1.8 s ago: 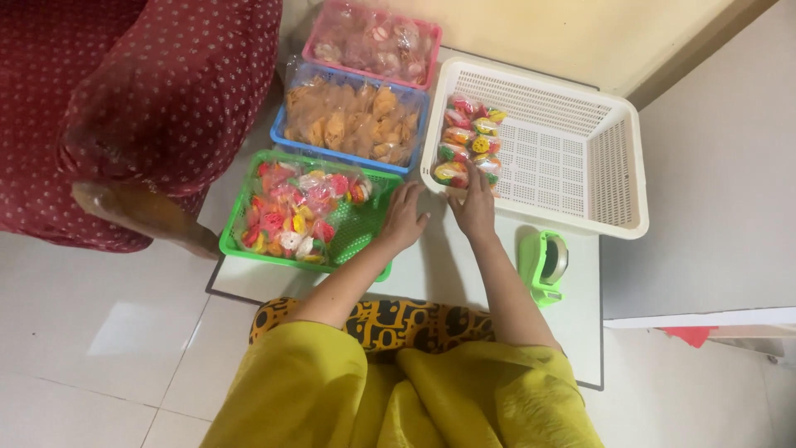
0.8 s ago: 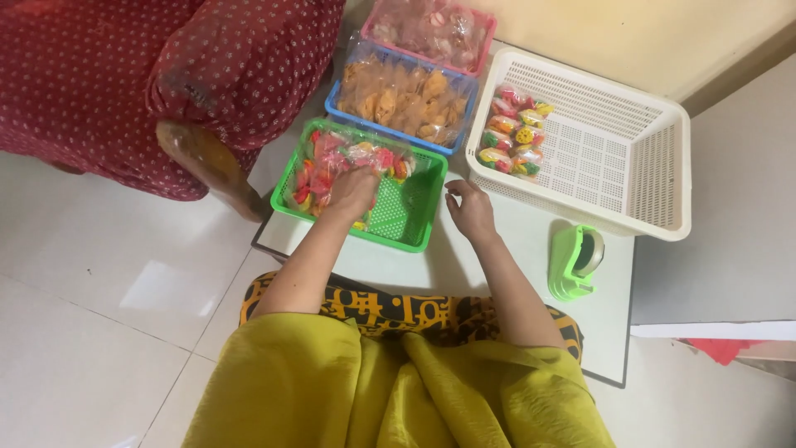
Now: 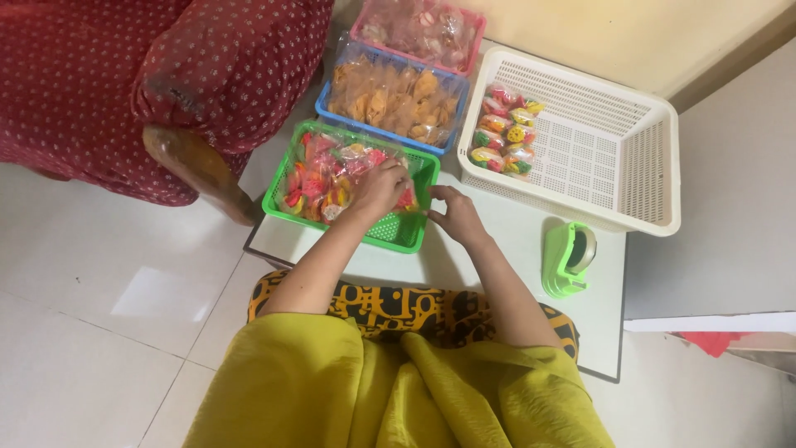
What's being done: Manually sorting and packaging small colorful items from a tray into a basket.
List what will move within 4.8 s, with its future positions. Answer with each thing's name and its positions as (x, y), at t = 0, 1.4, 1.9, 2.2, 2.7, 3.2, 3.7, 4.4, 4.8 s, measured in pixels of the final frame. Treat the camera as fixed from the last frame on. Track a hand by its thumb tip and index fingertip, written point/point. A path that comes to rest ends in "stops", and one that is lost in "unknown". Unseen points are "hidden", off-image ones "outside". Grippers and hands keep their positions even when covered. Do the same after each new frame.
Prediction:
clear packet of red and orange items: (400, 195) (495, 243) (482, 238) (482, 239) (481, 237) (475, 241) stops
left hand: (409, 185)/(408, 185) (497, 207)/(502, 212) (484, 209)/(484, 213) (479, 220)/(477, 220) (469, 232)/(467, 233) (459, 239)/(458, 239) (457, 240)/(457, 241) (457, 241)/(457, 244) (462, 238)/(462, 240)
right hand: (428, 213)/(428, 192) (484, 254)/(493, 229) (502, 222)/(503, 219) (498, 228)/(500, 225) (498, 239)/(495, 239) (494, 248)/(491, 248) (495, 248)/(496, 241) (481, 233)/(482, 228) (477, 238)/(474, 227)

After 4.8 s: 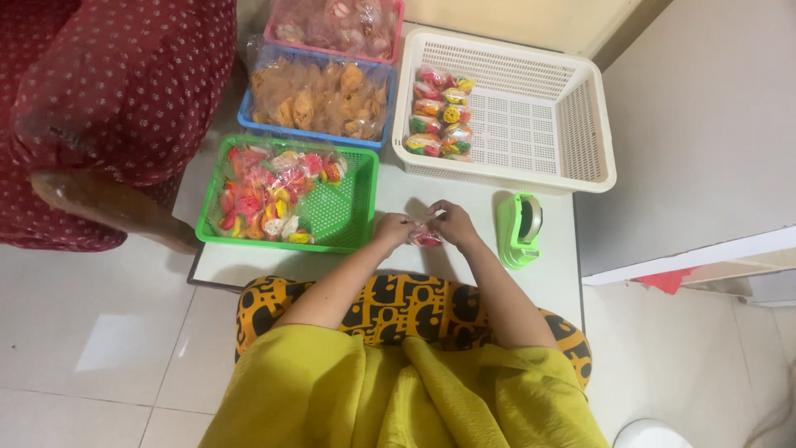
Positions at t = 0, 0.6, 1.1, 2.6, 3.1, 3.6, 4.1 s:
left hand: (416, 228)/(418, 230) (412, 226)/(411, 218) (422, 227)/(423, 222) (432, 223)/(433, 221) stops
right hand: (430, 226)/(426, 216) (436, 218)/(429, 216) (438, 231)/(433, 223) (448, 226)/(450, 206) (443, 218)/(444, 212) (433, 227)/(435, 218) (434, 229)/(433, 225)

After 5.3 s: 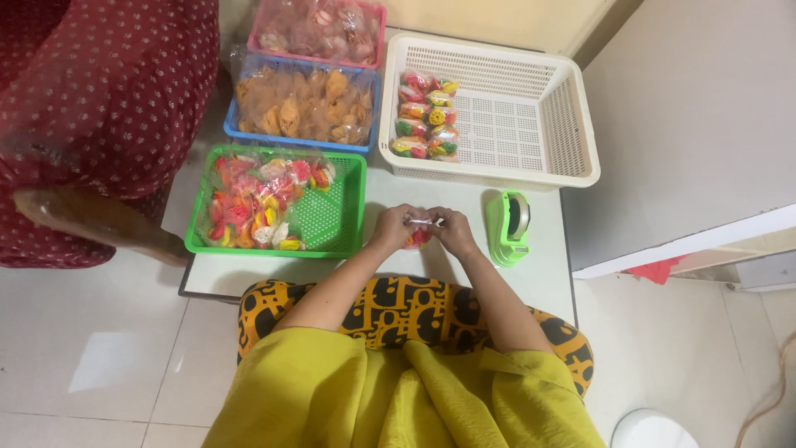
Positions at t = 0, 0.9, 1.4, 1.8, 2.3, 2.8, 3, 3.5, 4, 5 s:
clear packet of red and orange items: (419, 231) (421, 229) (424, 224) (425, 222) (430, 220) (433, 218) (438, 218) (442, 224) (434, 222) (435, 217)
left hand: (417, 229)/(420, 218) (419, 219)/(417, 214) (421, 215)/(417, 214) (421, 215)/(420, 214) (425, 216)/(424, 209) (429, 207)/(429, 197) (437, 223)/(443, 208) (441, 235)/(449, 213) (430, 230)/(444, 210) (431, 227)/(444, 206)
right hand: (422, 228)/(423, 219) (420, 223)/(421, 220) (421, 215)/(422, 216) (419, 217)/(424, 220) (423, 223)/(425, 199) (430, 221)/(435, 197) (436, 220)/(442, 197) (436, 227)/(450, 207) (518, 219)/(527, 211) (520, 250)/(523, 250)

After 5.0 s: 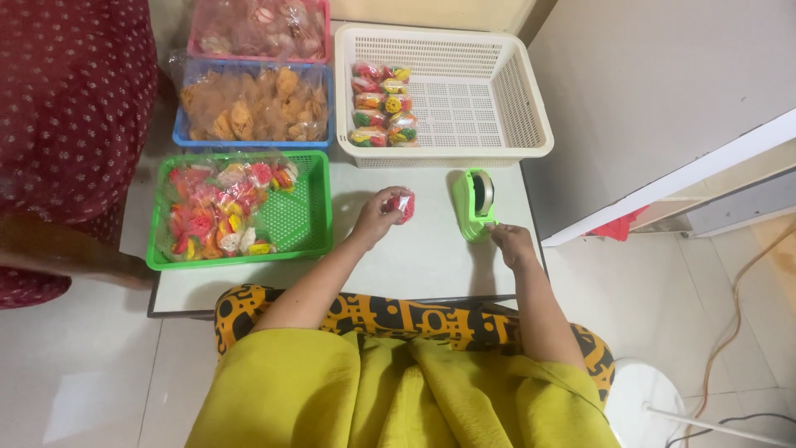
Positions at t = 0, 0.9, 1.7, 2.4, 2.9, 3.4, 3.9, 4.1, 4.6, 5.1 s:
clear packet of red and orange items: (402, 205) (403, 206) (378, 186) (384, 193) (382, 195) (391, 185) (382, 178) (375, 167) (379, 111) (370, 124)
left hand: (400, 215)/(409, 193) (401, 213)/(410, 192) (387, 198)/(391, 174) (390, 204)/(398, 182) (393, 205)/(398, 184) (392, 187)/(395, 172) (380, 176)/(352, 143) (375, 168)/(351, 141) (367, 126)/(366, 100) (358, 125)/(362, 124)
right hand: (489, 227)/(492, 227) (438, 240)/(433, 236) (393, 194)/(394, 141) (392, 193)/(398, 148) (390, 193)/(407, 150) (393, 183)/(407, 157) (399, 182)/(396, 160) (379, 195)/(389, 155) (388, 120)/(395, 102) (385, 129)/(379, 118)

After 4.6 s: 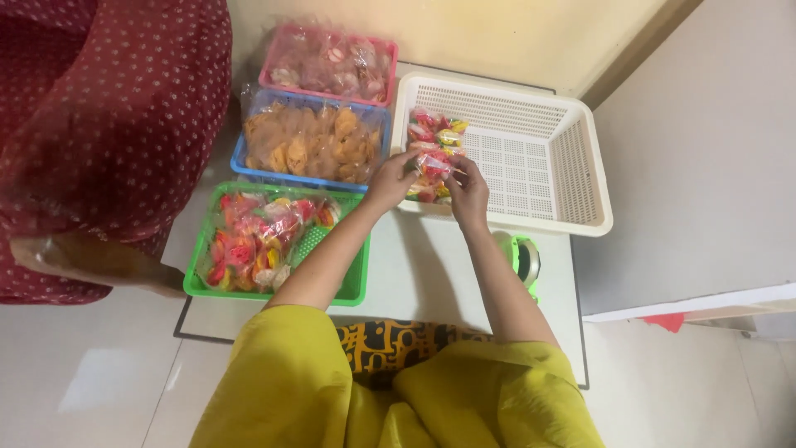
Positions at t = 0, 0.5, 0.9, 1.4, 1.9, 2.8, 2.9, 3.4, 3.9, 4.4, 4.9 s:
clear packet with yellow smiley item: hidden hidden hidden hidden hidden (302, 272) (302, 272) (338, 274) (349, 265) stops
left hand: (419, 174)/(422, 149) (409, 169)/(412, 168) (404, 171)/(411, 163) (390, 196)/(397, 180) (366, 250)/(369, 240) (300, 244)/(302, 241) (297, 247)/(298, 243) (334, 253)/(331, 250) (346, 256)/(352, 228) (349, 258)/(347, 232) (346, 245)/(348, 250)
right hand: (442, 174)/(452, 157) (435, 176)/(431, 164) (431, 178)/(427, 165) (442, 172)/(441, 158) (410, 232)/(405, 220) (407, 243)/(402, 229) (406, 243)/(402, 229) (407, 245)/(403, 232) (406, 252)/(403, 238) stops

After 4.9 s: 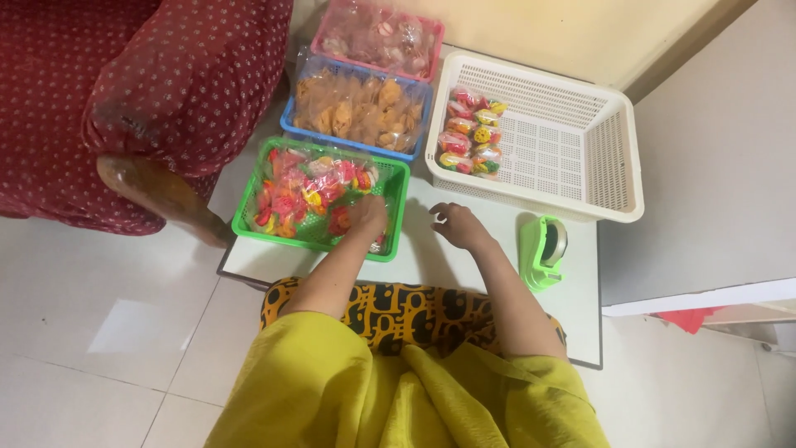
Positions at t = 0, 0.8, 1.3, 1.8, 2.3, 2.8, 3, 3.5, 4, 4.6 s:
clear packet of yellow and white items: hidden hidden (396, 207) (441, 235) (446, 244) (453, 243) (452, 243) (449, 239) (454, 239) (458, 240)
clear packet with yellow smiley item: (378, 236) (385, 204) stops
left hand: (376, 217)/(377, 222) (360, 175)/(361, 173) (393, 190)/(402, 178) (449, 240)/(444, 204) (444, 232)/(453, 230) (443, 224)/(451, 221) (442, 224)/(449, 223) (438, 226)/(447, 216) (440, 233)/(443, 230) (441, 236)/(445, 231)
right hand: (435, 226)/(433, 213) (448, 229)/(447, 214) (429, 212)/(429, 193) (451, 224)/(452, 221) (464, 239)/(468, 229) (472, 236)/(476, 234) (467, 234)/(477, 235) (465, 238)/(468, 232) (474, 234)/(473, 231) (476, 235)/(477, 228)

